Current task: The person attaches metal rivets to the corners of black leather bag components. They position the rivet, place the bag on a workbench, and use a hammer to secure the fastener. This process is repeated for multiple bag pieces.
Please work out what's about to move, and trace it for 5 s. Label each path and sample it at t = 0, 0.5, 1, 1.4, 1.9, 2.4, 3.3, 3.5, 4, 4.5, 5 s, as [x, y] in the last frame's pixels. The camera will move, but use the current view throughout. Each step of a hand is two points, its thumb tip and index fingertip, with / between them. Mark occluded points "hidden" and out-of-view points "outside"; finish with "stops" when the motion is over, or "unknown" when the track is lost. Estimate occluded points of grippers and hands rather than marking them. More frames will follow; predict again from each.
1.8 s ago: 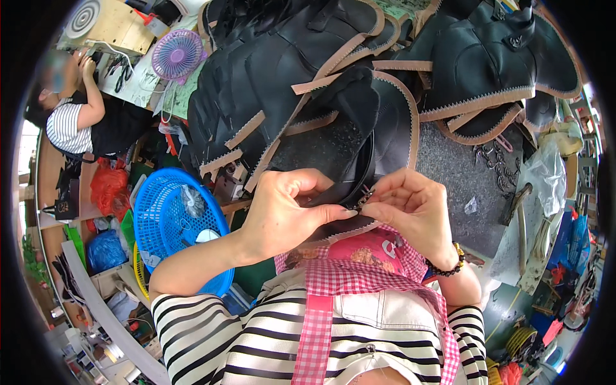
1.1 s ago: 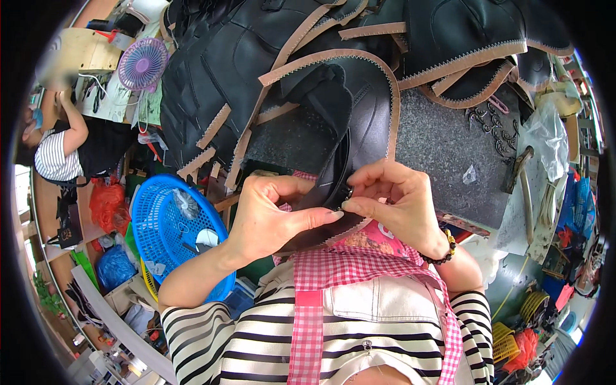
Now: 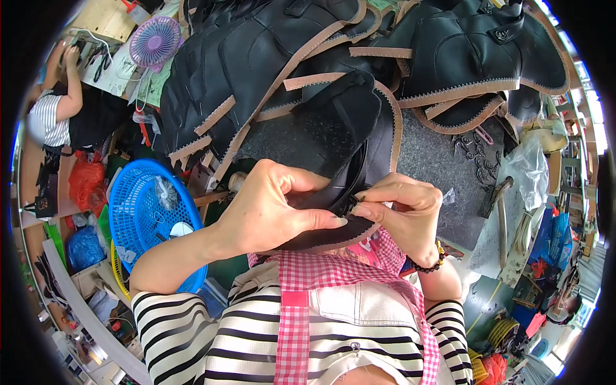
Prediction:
black leather piece with tan trim: [361, 168] [370, 168] [411, 163] [401, 169] [384, 155] [358, 161] [359, 164] [363, 166] [363, 163] [359, 164] [352, 160]
hammer: [498, 196] [498, 196] [498, 196] [498, 196] [498, 196] [498, 196] [498, 196] [498, 197] [426, 205] [415, 205] [408, 177]
left hand: [345, 226]/[301, 218] [335, 219]/[333, 203] [349, 214]/[373, 193] [347, 237]/[371, 211] [363, 197]/[380, 180] [339, 206]/[354, 192] [333, 198]/[362, 191] [338, 200]/[366, 191] [337, 201]/[364, 192] [341, 207]/[362, 193] [345, 207]/[366, 195]
right hand: [355, 211]/[358, 198] [375, 193]/[397, 152] [407, 214]/[408, 198] [399, 233]/[406, 228] [432, 234]/[449, 204] [365, 189]/[380, 197] [486, 180]/[490, 176] [498, 206]/[505, 196] [420, 214]/[412, 203] [399, 215]/[396, 201] [396, 201]/[400, 197]

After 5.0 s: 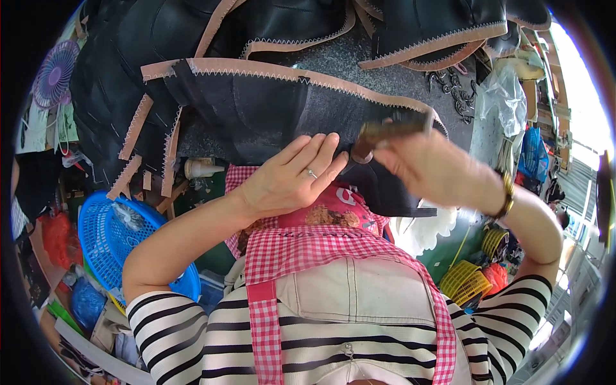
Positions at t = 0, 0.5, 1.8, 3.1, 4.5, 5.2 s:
black leather piece with tan trim: [313, 117] [312, 112] [309, 113] outside outside outside
black leather piece with tan trim: [164, 24] [164, 24] [164, 24] [164, 24] [200, 12] [288, 152]
hammer: [393, 133] [398, 157] [361, 138] [489, 140] [481, 140] [481, 140]
small metal rivet ornament: hidden hidden hidden hidden [446, 82] [388, 120]
left hand: [319, 173]/[340, 155] [311, 175]/[325, 157] [317, 170]/[325, 156] unknown
right hand: [381, 159]/[382, 152] [382, 168]/[385, 157] [368, 155]/[355, 140] [458, 117]/[463, 112] [457, 91]/[468, 96] [445, 216]/[454, 202]

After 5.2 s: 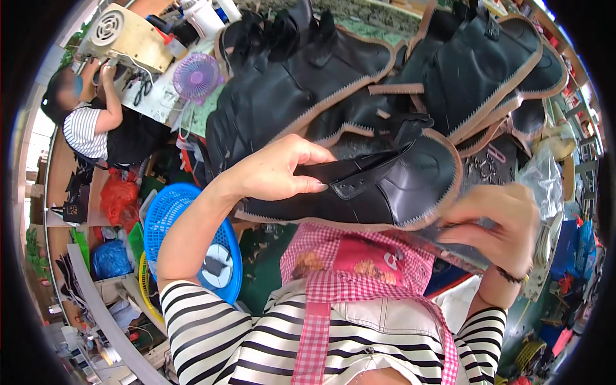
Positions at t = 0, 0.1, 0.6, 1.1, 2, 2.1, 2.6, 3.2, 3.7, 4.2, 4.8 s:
black leather piece with tan trim: [356, 191] [355, 202] [350, 217] [358, 222] [354, 222] [354, 221] [357, 224] [366, 223] [376, 210] [392, 189] [390, 196]
small metal rivet ornament: [427, 191] [418, 195] [365, 216] [366, 219] [367, 222] [365, 222] [371, 222] [374, 220] hidden hidden hidden
left hand: [320, 192]/[341, 174] [328, 201]/[345, 184] [348, 221]/[355, 207] [356, 230]/[358, 214] [354, 230]/[349, 218] [352, 232]/[347, 221] [356, 236]/[357, 221] [362, 232]/[363, 218] [363, 235]/[370, 222] [382, 215]/[397, 199] [370, 226]/[386, 215]
right hand: [439, 235]/[443, 222] [397, 226]/[397, 217] [371, 219]/[370, 211] [368, 227]/[371, 215] [369, 224]/[373, 215] [367, 227]/[370, 221] [372, 226]/[376, 217] [373, 224]/[375, 216] [400, 225]/[400, 201] [423, 225]/[432, 203] [398, 213]/[407, 219]

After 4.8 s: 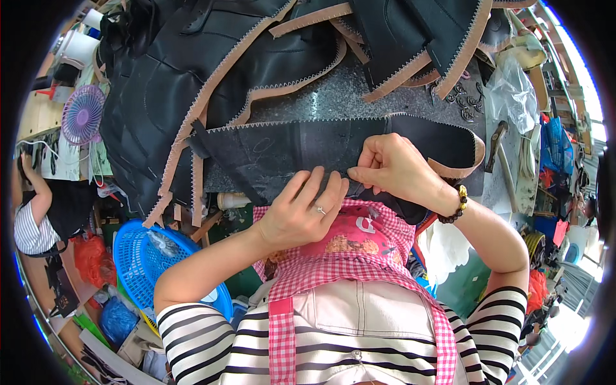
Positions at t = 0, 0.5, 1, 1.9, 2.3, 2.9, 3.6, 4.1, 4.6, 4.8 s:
black leather piece with tan trim: [337, 154] [328, 149] [326, 148] [369, 231] [369, 237] [385, 220] [321, 148] [343, 157] [339, 153] [338, 151]
hammer: [497, 145] [497, 145] [497, 145] [497, 145] [497, 145] [497, 145] [497, 145] [497, 145] [495, 146] [523, 143]
left hand: [326, 201]/[340, 182] [323, 196]/[341, 174] [325, 198]/[342, 175] [370, 230]/[368, 224] [377, 235]/[379, 228] [378, 238]/[387, 217] [316, 197]/[331, 174] [310, 188]/[328, 171] [315, 194]/[342, 173] [315, 193]/[343, 171]
right hand: [354, 174]/[368, 175] [358, 174]/[368, 161] [356, 174]/[365, 157] [398, 239]/[399, 223] [408, 245]/[399, 233] [392, 225]/[410, 200] [350, 172]/[373, 167] [381, 125]/[386, 129] [495, 153]/[499, 140] [516, 146]/[515, 140]

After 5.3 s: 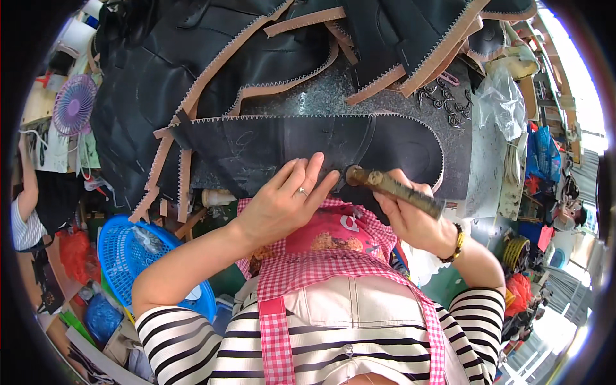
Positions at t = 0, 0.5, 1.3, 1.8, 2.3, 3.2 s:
black leather piece with tan trim: [318, 149] [309, 150] [299, 150] [301, 147] [309, 152] [313, 223]
hammer: [395, 190] [387, 150] [373, 181] [346, 146] [457, 156] [489, 177]
left hand: [306, 194]/[332, 172] [309, 197]/[330, 173] [304, 203]/[317, 180] [305, 205]/[317, 182] [307, 198]/[319, 177] [272, 262]/[292, 239]
right hand: [379, 197]/[376, 185] [383, 169]/[373, 161] [384, 194]/[372, 178] [370, 184]/[341, 161] [450, 165]/[451, 148] [329, 167]/[312, 124]

